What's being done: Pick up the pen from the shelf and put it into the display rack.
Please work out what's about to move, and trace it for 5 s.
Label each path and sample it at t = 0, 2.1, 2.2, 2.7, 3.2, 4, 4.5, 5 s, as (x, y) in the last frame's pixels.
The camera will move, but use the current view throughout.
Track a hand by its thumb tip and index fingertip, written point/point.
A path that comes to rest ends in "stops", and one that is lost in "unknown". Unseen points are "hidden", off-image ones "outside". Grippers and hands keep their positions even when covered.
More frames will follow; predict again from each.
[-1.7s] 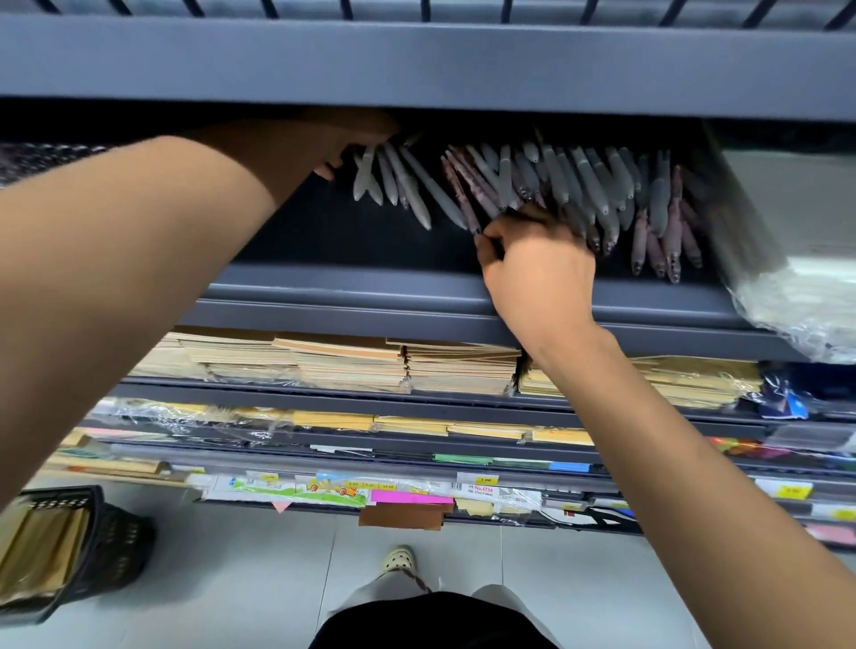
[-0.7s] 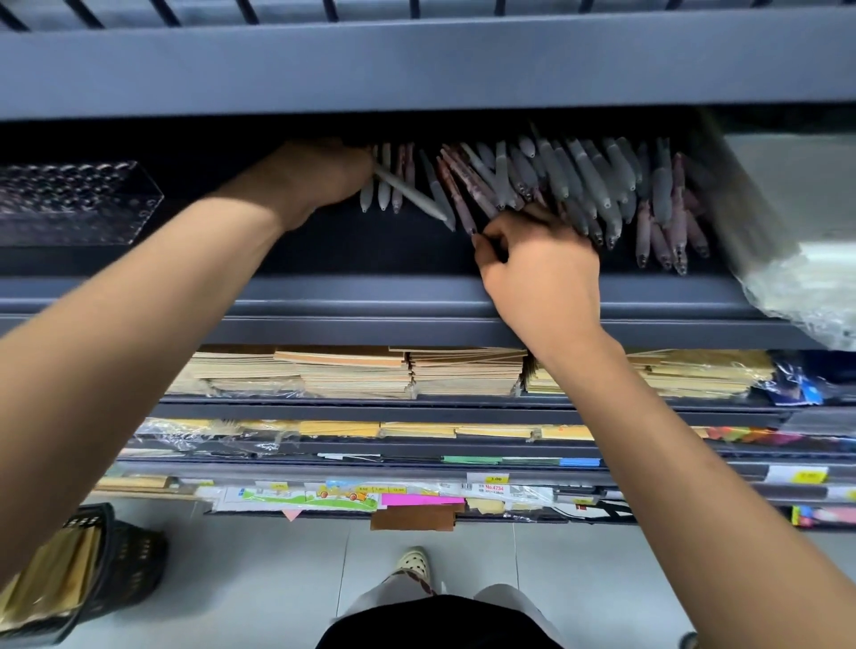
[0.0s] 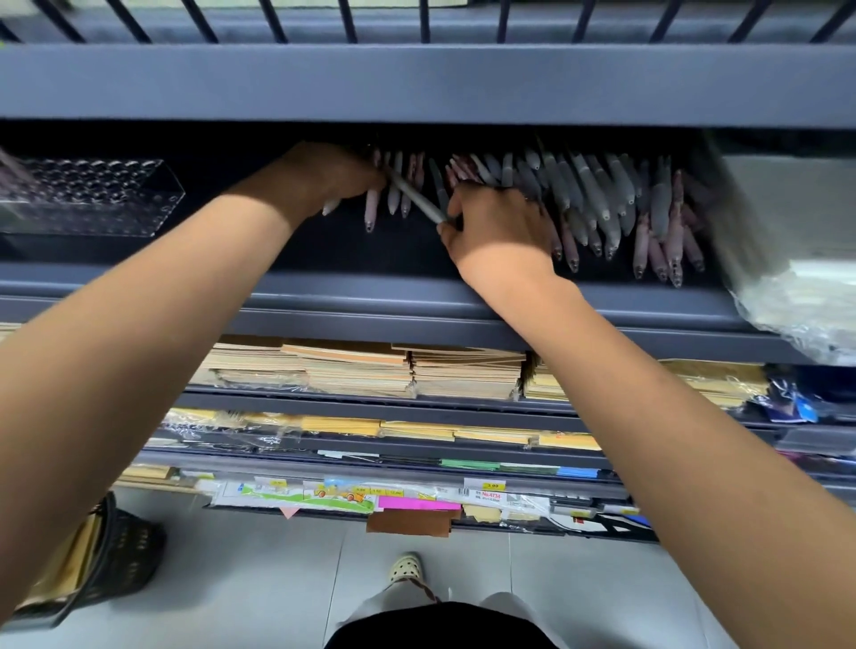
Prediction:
bunch of pink and grey pens: (381, 185) (407, 212) (399, 218) (364, 201) (348, 237) (22, 470) outside outside
white pen: hidden hidden hidden (471, 178) (461, 249) (206, 425) outside outside
left hand: (376, 194)/(369, 221) (437, 191)/(420, 200) (428, 196)/(417, 189) (385, 193)/(396, 183) (400, 213)/(395, 217) (124, 438)/(101, 412) outside outside
right hand: (446, 221)/(450, 212) (499, 194)/(518, 213) (483, 193)/(513, 206) (522, 196)/(525, 215) (517, 297)/(501, 306) (271, 464)/(263, 458) outside outside

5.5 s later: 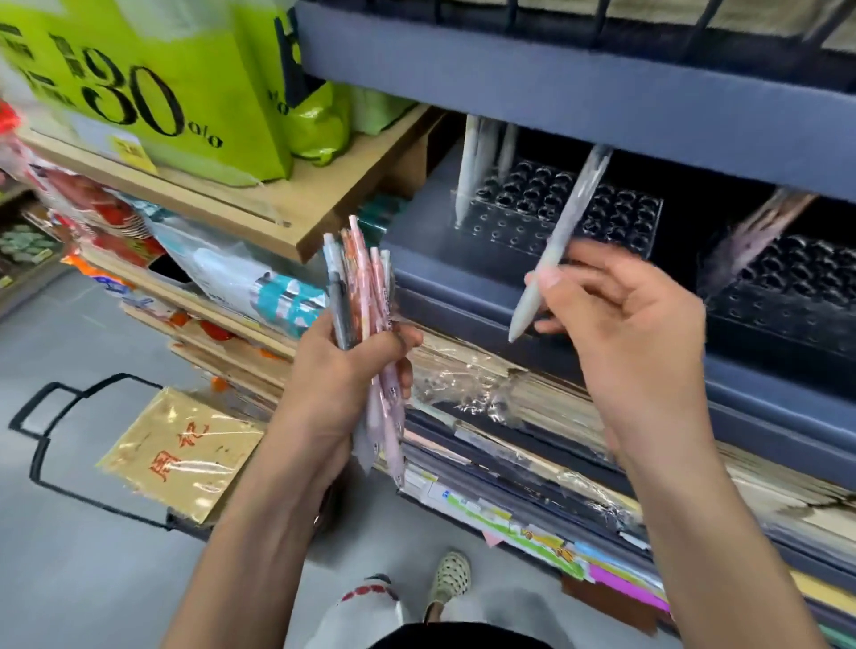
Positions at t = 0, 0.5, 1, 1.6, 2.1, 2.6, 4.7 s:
bunch of pink and grey pens: (366, 341) (376, 293) (344, 297) (336, 307) (346, 310) (366, 324) (343, 340)
white pen: (560, 241) (540, 174) (512, 143) (495, 149) (496, 154) (465, 147) hidden
light grey pen: hidden hidden hidden hidden hidden (434, 293) (496, 164)
left hand: (420, 342)/(401, 315) (422, 295)/(418, 272) (383, 292)/(381, 266) (373, 311)/(374, 281) (382, 315)/(382, 283) (393, 337)/(411, 302) (378, 343)/(385, 317)
right hand: (544, 267)/(544, 247) (551, 184)/(568, 181) (543, 131)/(538, 141) (510, 144)/(522, 135) (508, 146)/(520, 151) (424, 271)/(423, 271) (503, 122)/(502, 145)

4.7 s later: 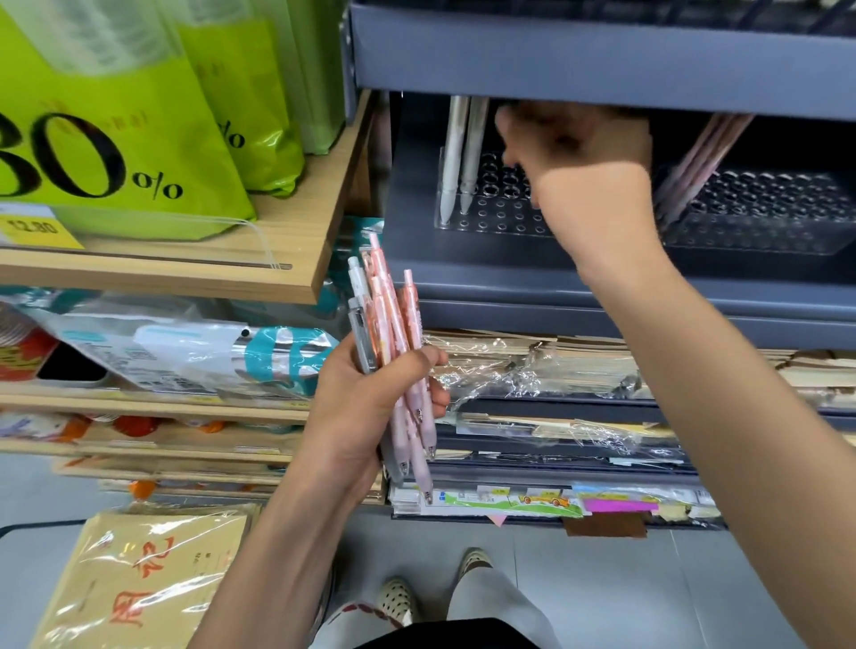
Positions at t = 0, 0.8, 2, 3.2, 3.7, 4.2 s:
bunch of pink and grey pens: (393, 368) (499, 346) (677, 349) (680, 390) (654, 396) (631, 391)
pink patterned pen: (417, 355) (684, 246) hidden hidden hidden hidden
pink patterned pen: hidden hidden (700, 292) (772, 148) hidden hidden
light grey pen: hidden hidden hidden (685, 340) (660, 340) (644, 338)
left hand: (440, 357)/(421, 332) (552, 343)/(529, 324) (735, 338)/(695, 334) (713, 359)/(682, 339) (675, 363)/(665, 343) (659, 367)/(661, 343)
right hand: (505, 113)/(509, 135) (761, 202)/(766, 193) (784, 131)/(775, 146) (842, 122)/(824, 115) unknown

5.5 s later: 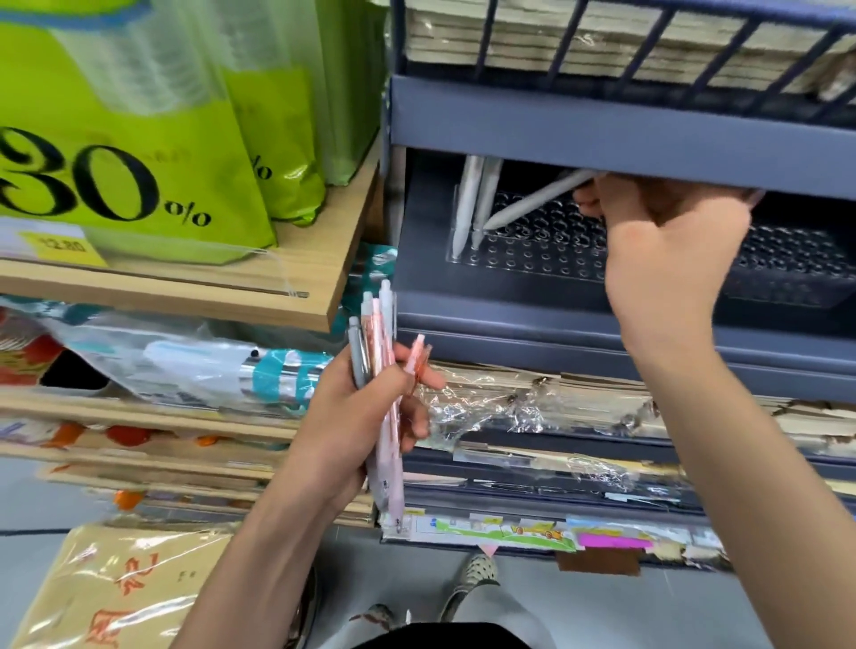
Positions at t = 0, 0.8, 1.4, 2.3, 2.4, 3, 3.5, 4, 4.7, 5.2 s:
bunch of pink and grey pens: (381, 401) (387, 411) (389, 417) (431, 407) (428, 405) (439, 412) (548, 403) (586, 404) (621, 403) (661, 384)
pink patterned pen: (413, 364) (417, 371) (421, 379) (468, 390) (471, 387) (528, 333) outside (786, 216) (715, 226) hidden
pink patterned pen: hidden hidden hidden hidden hidden hidden hidden hidden (655, 430) (691, 422)
white pen: hidden hidden hidden hidden hidden hidden (566, 329) (588, 342) (621, 347) (678, 329)
left hand: (415, 375)/(417, 362) (419, 384)/(424, 371) (424, 389)/(431, 379) (454, 373)/(458, 368) (451, 370)/(455, 364) (467, 391)/(475, 389) (600, 370)/(584, 380) (615, 357)/(600, 343) (651, 362)/(646, 366) (698, 351)/(717, 376)
right hand: (605, 173)/(605, 176) (530, 131)/(531, 128) (496, 130)/(521, 109) (496, 355)/(494, 359) (501, 354)/(497, 355) (545, 319)/(540, 304) outside (849, 211)/(813, 209) (758, 192)/(739, 193) (695, 342)/(685, 340)

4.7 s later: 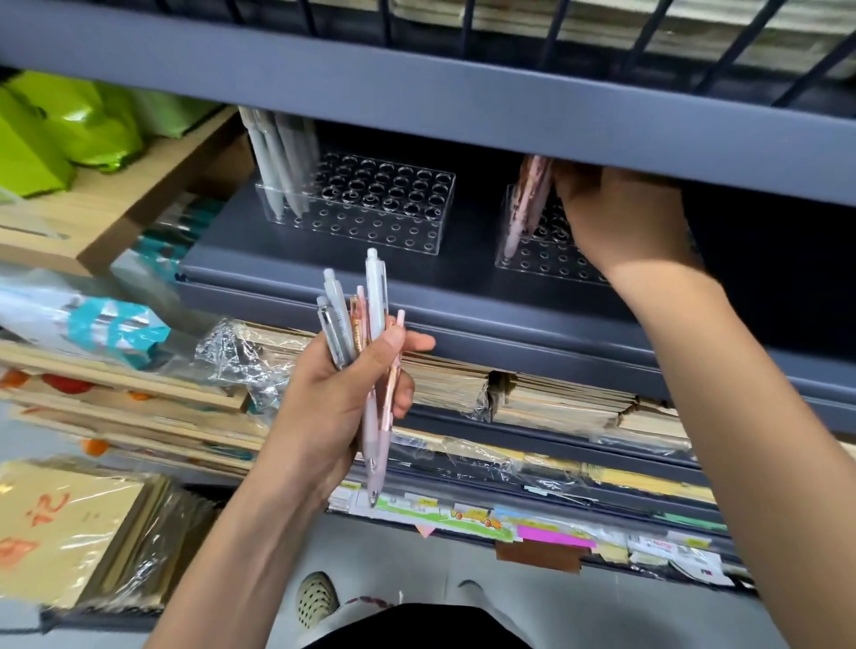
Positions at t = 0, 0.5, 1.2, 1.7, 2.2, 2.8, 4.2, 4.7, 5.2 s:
bunch of pink and grey pens: (366, 372) (383, 352) (428, 351) (405, 356) (396, 357) (395, 357) (110, 373) (96, 381) (112, 373)
pink patterned pen: (388, 401) (404, 394) (516, 307) (587, 199) (543, 204) (537, 197) hidden hidden hidden
white pen: (376, 314) (417, 300) (456, 308) (423, 327) (413, 329) (444, 317) hidden hidden (324, 145)
pink patterned pen: hidden hidden (428, 344) (405, 349) (399, 353) (405, 362) (135, 361) (119, 373) (146, 354)
left hand: (399, 331)/(413, 338) (426, 320)/(449, 349) (465, 323)/(462, 344) (414, 335)/(430, 334) (419, 323)/(431, 324) (437, 319)/(435, 325) (140, 339)/(176, 369) (121, 358)/(169, 364) (129, 348)/(182, 346)
right hand: (571, 160)/(565, 162) (445, 314)/(441, 311) (539, 295)/(534, 285) (657, 185)/(652, 185) (579, 163)/(571, 162) (504, 242)/(500, 245) unknown

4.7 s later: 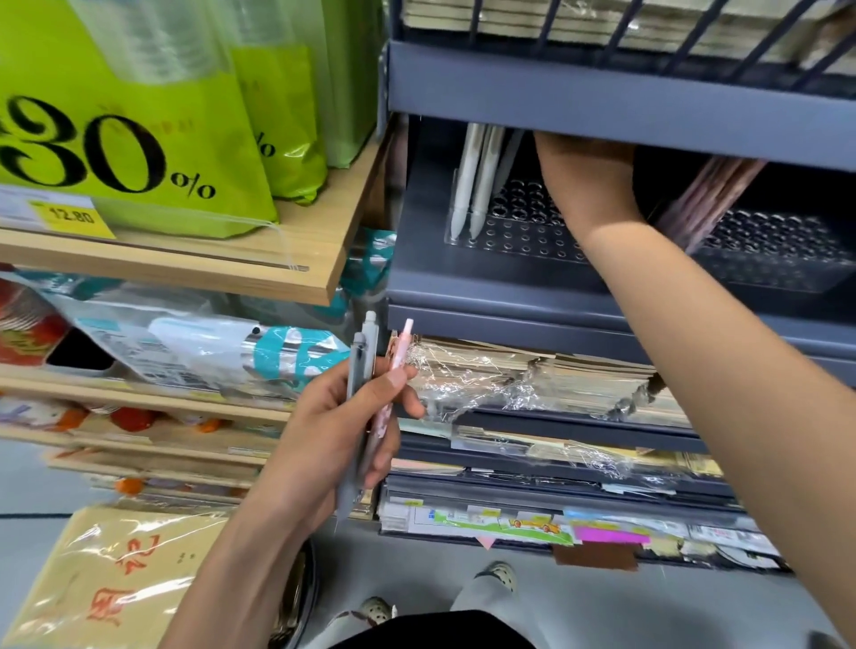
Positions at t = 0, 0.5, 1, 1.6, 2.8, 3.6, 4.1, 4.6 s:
bunch of pink and grey pens: (366, 404) (366, 397) (429, 391) (574, 351) (518, 384) (401, 378) stops
pink patterned pen: (387, 395) (395, 376) (523, 329) outside hidden hidden hidden hidden
light grey pen: (369, 351) (370, 352) (448, 349) (583, 318) (553, 347) (587, 165) (515, 163) (513, 162)
left hand: (408, 379)/(414, 384) (392, 370)/(416, 366) (468, 363)/(483, 364) (588, 300)/(584, 348) (557, 344)/(549, 353) (421, 336)/(426, 355) (411, 341)/(435, 354) (399, 364)/(403, 364)

